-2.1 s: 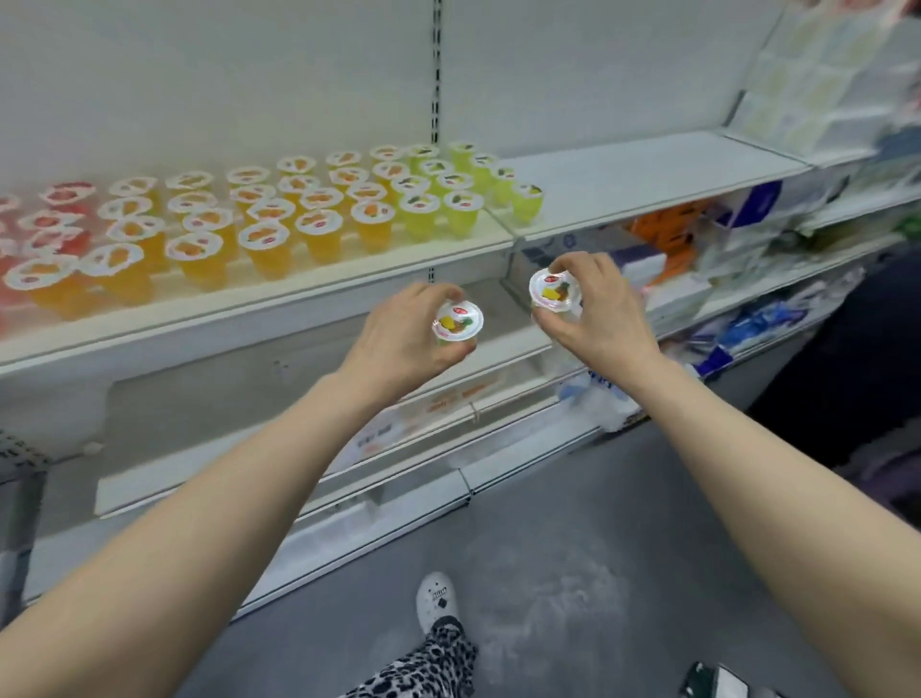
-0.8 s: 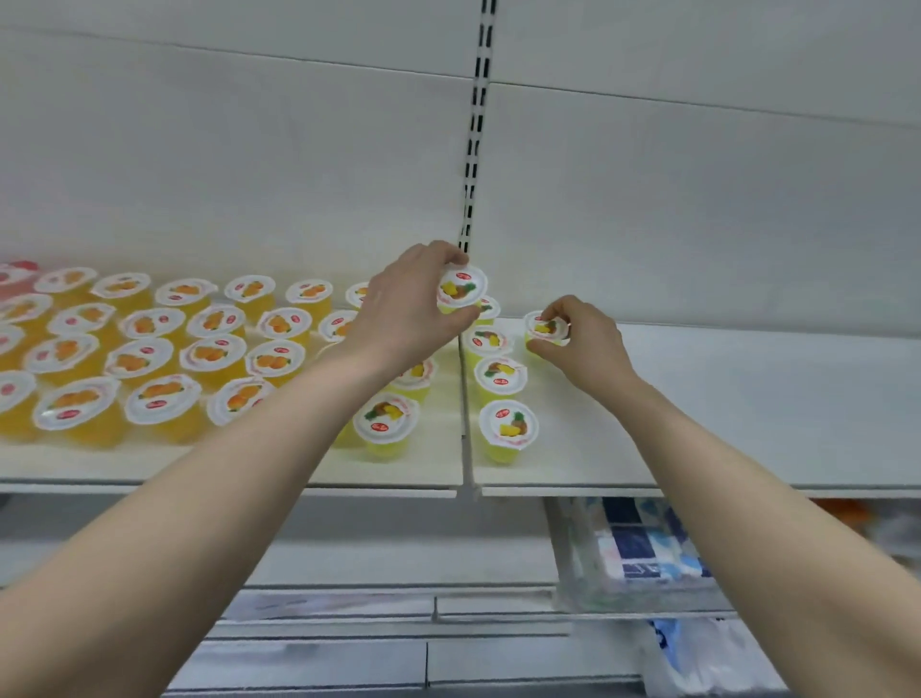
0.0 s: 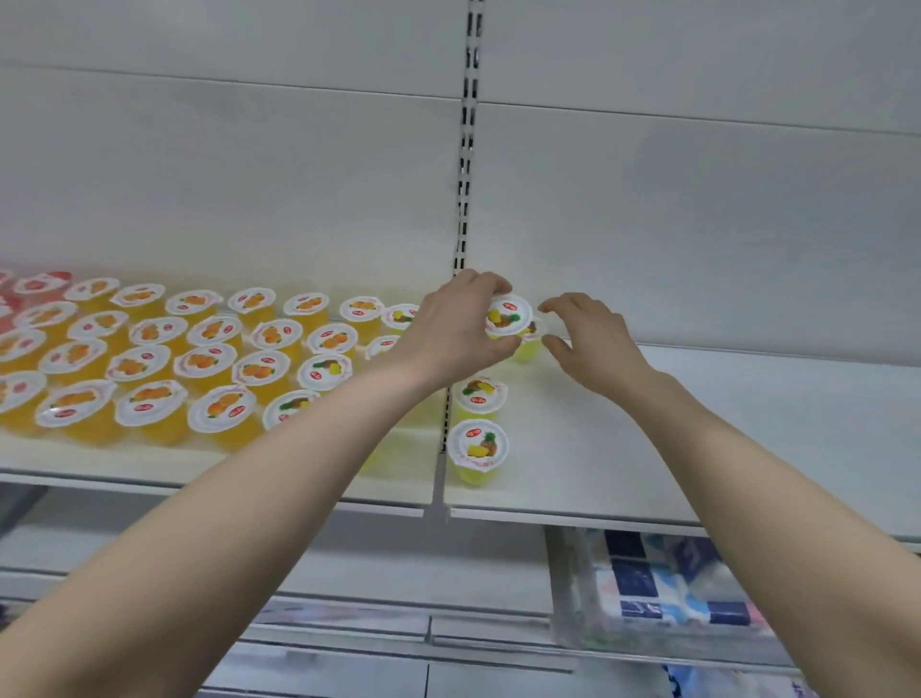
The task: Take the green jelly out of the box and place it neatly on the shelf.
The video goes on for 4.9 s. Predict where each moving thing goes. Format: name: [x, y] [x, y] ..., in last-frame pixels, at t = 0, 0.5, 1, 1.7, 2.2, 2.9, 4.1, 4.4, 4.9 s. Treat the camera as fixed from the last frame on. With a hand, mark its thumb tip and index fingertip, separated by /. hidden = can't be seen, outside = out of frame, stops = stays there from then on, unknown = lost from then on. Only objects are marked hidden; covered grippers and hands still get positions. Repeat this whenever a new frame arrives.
green jelly cup: [507, 318] [541, 369] stops
left hand: [516, 336]/[506, 287] [554, 379]/[536, 343] [543, 361]/[523, 315] [131, 421]/[124, 366] outside outside outside outside outside
right hand: [548, 338]/[544, 308] [588, 329]/[578, 305] [572, 325]/[565, 300] [246, 405]/[261, 359] outside outside outside outside outside

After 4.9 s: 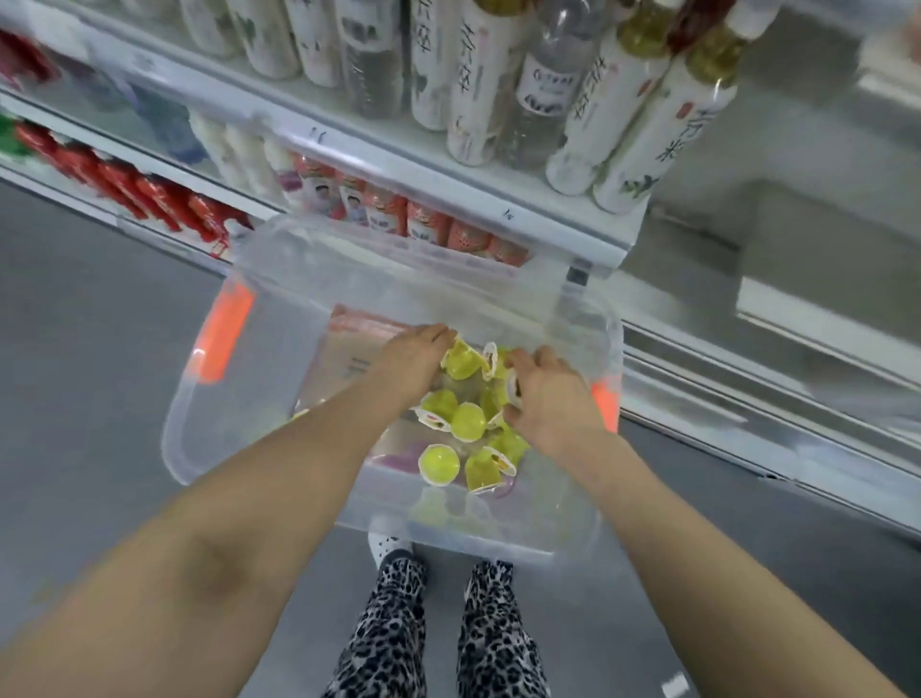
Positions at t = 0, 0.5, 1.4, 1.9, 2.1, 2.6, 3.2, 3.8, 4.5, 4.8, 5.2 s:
green jelly cup: [508, 386] [517, 363] outside outside outside outside outside outside outside stops
green jelly cup: hidden [431, 346] outside outside outside outside outside outside outside outside outside
left hand: [431, 381]/[446, 333] [442, 373]/[424, 332] outside outside outside outside outside outside outside outside outside
right hand: [507, 408]/[511, 364] [502, 383]/[514, 345] outside outside outside outside outside outside outside outside outside

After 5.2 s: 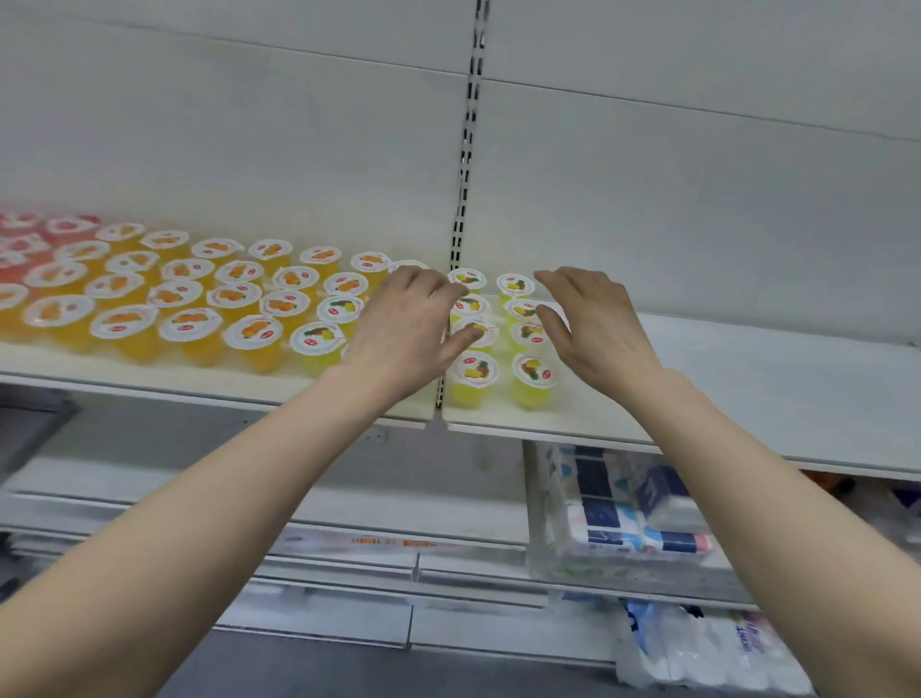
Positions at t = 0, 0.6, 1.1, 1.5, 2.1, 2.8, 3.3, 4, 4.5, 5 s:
left hand: [478, 329]/[453, 298] [64, 355]/[56, 309] outside outside outside outside outside outside outside outside
right hand: [546, 309]/[546, 282] [175, 346]/[190, 298] outside outside outside outside outside outside outside outside

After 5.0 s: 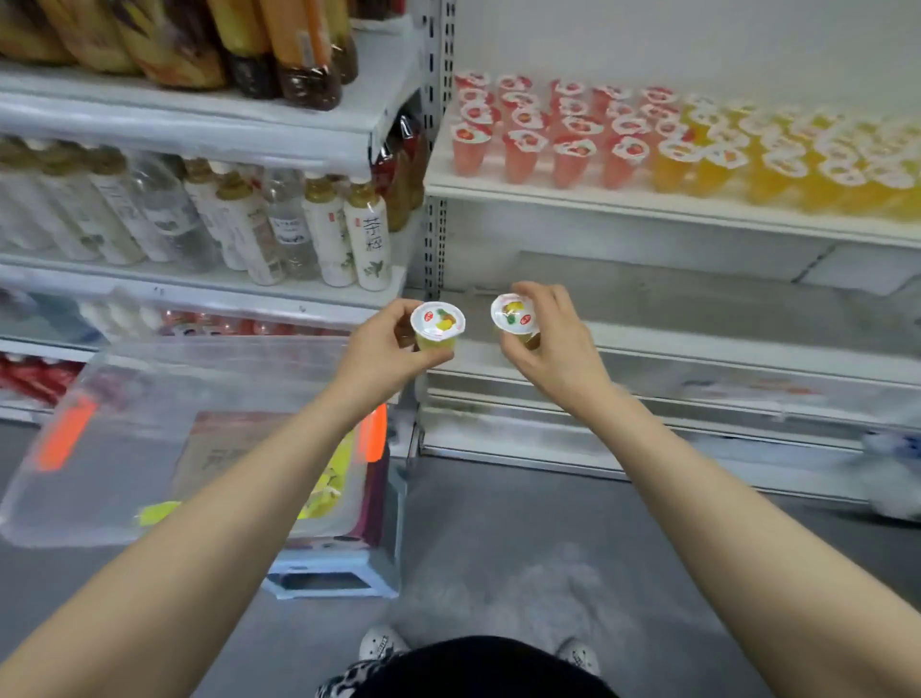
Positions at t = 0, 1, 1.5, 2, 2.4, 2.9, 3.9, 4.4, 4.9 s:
green jelly cup: [515, 317] outside outside outside outside outside stops
green jelly cup: [436, 325] outside outside outside outside outside outside stops
left hand: [452, 358]/[437, 321] outside outside outside outside outside outside outside outside
right hand: [505, 334]/[514, 290] outside outside outside outside outside outside outside outside

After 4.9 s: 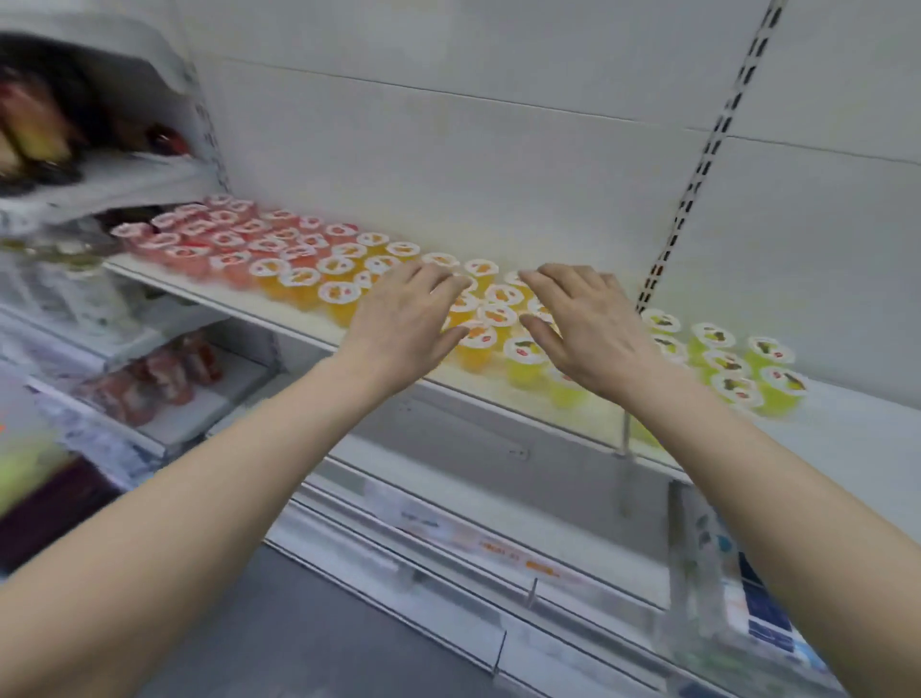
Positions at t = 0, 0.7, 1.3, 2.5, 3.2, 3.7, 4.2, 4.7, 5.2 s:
green jelly cup: hidden hidden hidden outside outside outside outside outside [27, 329]
left hand: [464, 331]/[457, 282] outside outside outside outside outside outside outside [10, 392]/[19, 358]
right hand: [527, 317]/[531, 282] [25, 418]/[38, 375] outside outside outside outside outside outside [38, 350]/[70, 324]

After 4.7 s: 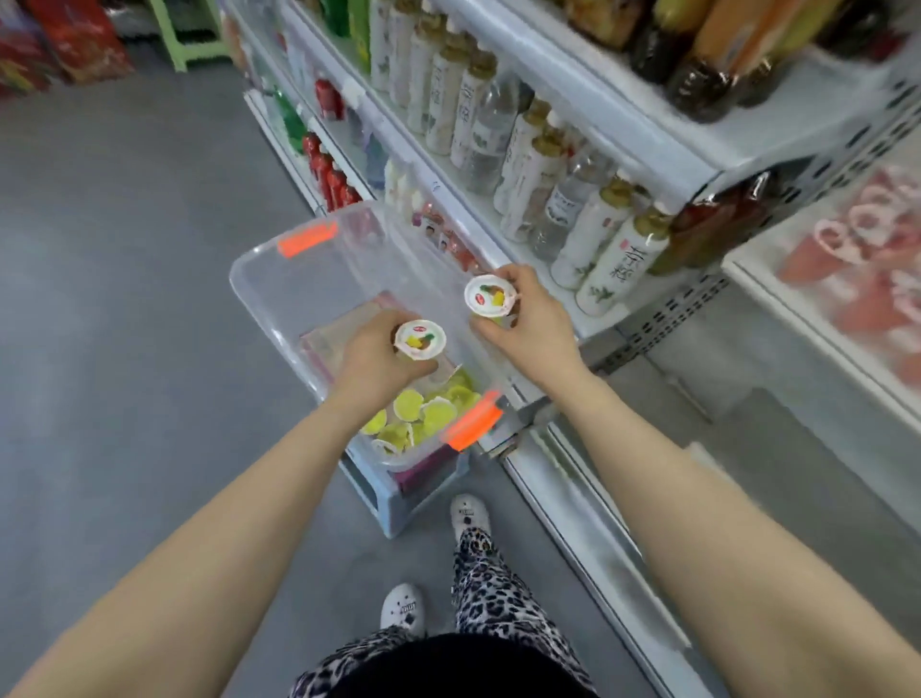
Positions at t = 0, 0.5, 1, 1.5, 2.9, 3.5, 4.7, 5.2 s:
green jelly cup: [491, 299] [764, 448] outside hidden hidden hidden hidden hidden
green jelly cup: [419, 341] [649, 445] outside hidden hidden hidden hidden hidden
left hand: [435, 369]/[419, 330] [637, 473]/[647, 417] outside outside unknown
right hand: [472, 320]/[496, 282] [729, 460]/[777, 432] outside unknown

